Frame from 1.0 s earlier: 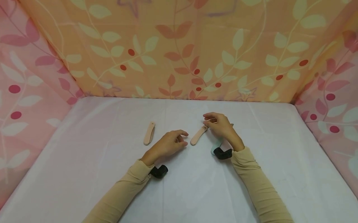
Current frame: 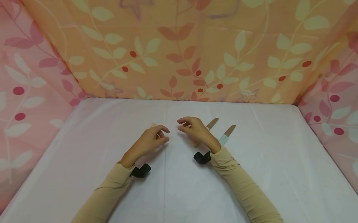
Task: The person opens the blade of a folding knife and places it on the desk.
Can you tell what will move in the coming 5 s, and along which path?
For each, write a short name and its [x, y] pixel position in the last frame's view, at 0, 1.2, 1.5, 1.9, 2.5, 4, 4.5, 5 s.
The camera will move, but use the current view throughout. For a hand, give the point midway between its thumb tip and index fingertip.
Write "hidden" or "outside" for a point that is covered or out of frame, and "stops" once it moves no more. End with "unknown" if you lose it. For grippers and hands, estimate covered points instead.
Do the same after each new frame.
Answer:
pink folding knife: [153, 126] [152, 133] [152, 133] [153, 133] [155, 134] [178, 132] [177, 130] [179, 128]
left hand: [168, 138] [148, 138] [147, 140] [147, 141] [150, 143] [172, 140] [172, 139] [174, 138]
right hand: [177, 125] [156, 129] [156, 129] [156, 128] [158, 126] [184, 124] [184, 124] [180, 133]

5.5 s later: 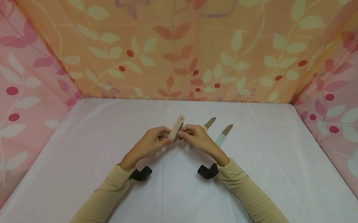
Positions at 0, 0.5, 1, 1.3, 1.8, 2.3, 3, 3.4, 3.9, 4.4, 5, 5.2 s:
pink folding knife: [177, 128] [175, 125] [173, 123] [172, 122] [171, 119] [172, 117] [174, 121] [177, 123] [181, 130] [184, 132] stops
left hand: [172, 139] [169, 138] [168, 137] [167, 135] [168, 132] [165, 130] [166, 133] [167, 137] [170, 143] [171, 145] stops
right hand: [178, 134] [181, 132] [183, 130] [183, 133] [181, 134] [187, 129] [195, 123] [198, 121] [202, 119] stops

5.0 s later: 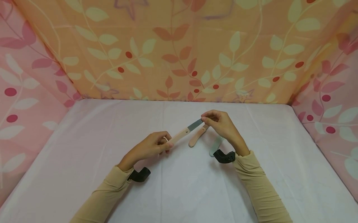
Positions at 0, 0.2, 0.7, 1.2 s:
pink folding knife: [183, 133] [184, 133] [183, 131] [181, 125]
left hand: [172, 146] [172, 147] [173, 141] [171, 136]
right hand: [201, 118] [201, 118] [201, 115] [198, 110]

